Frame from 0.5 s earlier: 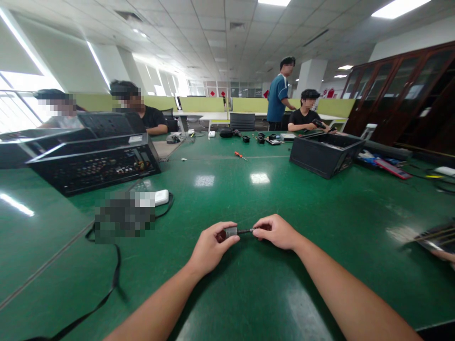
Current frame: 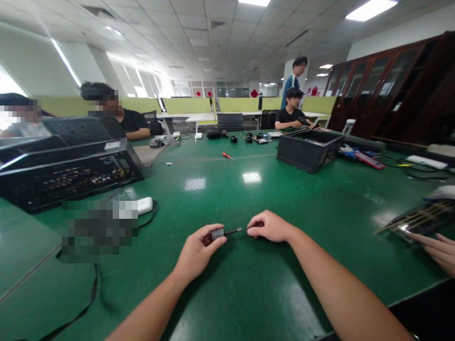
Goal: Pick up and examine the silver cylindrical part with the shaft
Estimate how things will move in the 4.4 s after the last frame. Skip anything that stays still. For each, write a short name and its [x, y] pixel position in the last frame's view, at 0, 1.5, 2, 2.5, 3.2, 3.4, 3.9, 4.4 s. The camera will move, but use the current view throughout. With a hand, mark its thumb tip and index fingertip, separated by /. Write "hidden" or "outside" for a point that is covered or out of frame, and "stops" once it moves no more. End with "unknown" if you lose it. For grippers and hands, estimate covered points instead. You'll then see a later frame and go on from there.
silver cylindrical motor rotor with shaft: [218, 234] outside outside [101, 320] [216, 242] stops
right hand: [248, 233]/[246, 233] outside outside [179, 268]/[177, 263] [226, 247]/[222, 240] [225, 247]/[222, 241] stops

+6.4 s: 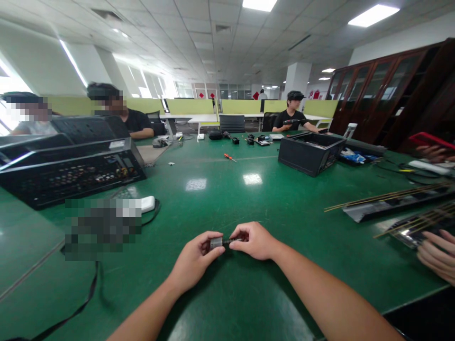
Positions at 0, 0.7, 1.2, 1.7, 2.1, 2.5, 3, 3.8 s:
right hand: [230, 247]/[230, 244] [233, 248]/[231, 243] [234, 247]/[233, 242] [235, 247]/[234, 243] [235, 245]/[235, 242] [236, 245]/[236, 241] [239, 243]/[239, 240] [249, 230]/[250, 234]

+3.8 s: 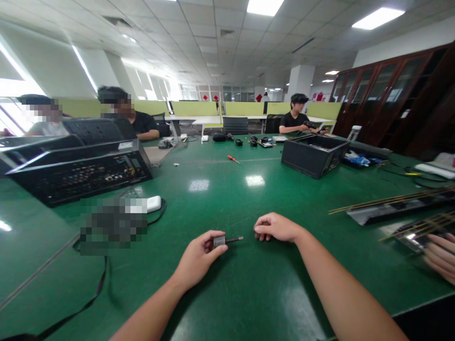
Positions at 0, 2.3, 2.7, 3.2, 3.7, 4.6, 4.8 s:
right hand: [253, 230]/[254, 233] [165, 265]/[158, 273] [244, 224]/[236, 233] [234, 245]/[232, 245] [234, 246]/[232, 245] [236, 244]/[235, 244] [236, 244]/[236, 244]

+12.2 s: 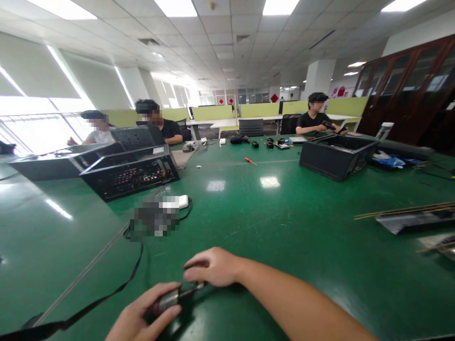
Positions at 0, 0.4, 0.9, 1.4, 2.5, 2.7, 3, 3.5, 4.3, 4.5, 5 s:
silver cylindrical motor rotor with shaft: [169, 300] [259, 233] [252, 232] [253, 232] [252, 231] [252, 231] [251, 229] stops
left hand: [191, 299]/[192, 281] [265, 240]/[265, 229] [259, 237]/[259, 228] [258, 237]/[259, 229] [257, 236]/[258, 228] [257, 236]/[258, 227] [256, 233]/[257, 225] stops
right hand: [184, 279]/[182, 270] [273, 219]/[264, 226] [263, 229]/[261, 235] [262, 234]/[259, 237] [264, 233]/[261, 236] [264, 232]/[262, 236] [264, 231]/[263, 236] [265, 230]/[265, 235] [267, 229]/[266, 234] [267, 229]/[267, 233] [268, 228]/[269, 234]

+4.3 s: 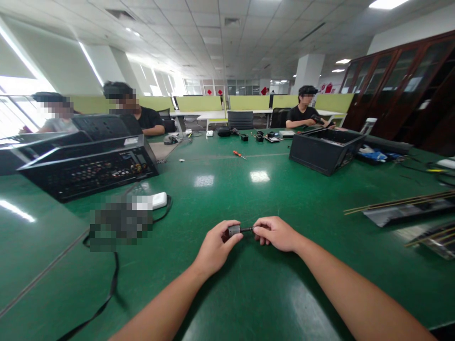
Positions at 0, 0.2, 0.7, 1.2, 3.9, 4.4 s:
silver cylindrical motor rotor with shaft: [235, 230] [234, 230] [234, 229] [233, 229] [160, 309] [240, 235]
left hand: [241, 234]/[241, 225] [240, 234]/[240, 224] [240, 233]/[240, 224] [239, 233]/[240, 223] [187, 307]/[192, 285] [247, 240]/[247, 230]
right hand: [254, 230]/[253, 235] [254, 230]/[254, 235] [256, 229]/[257, 236] [258, 227]/[259, 235] [202, 257]/[198, 258] [255, 246]/[249, 230]

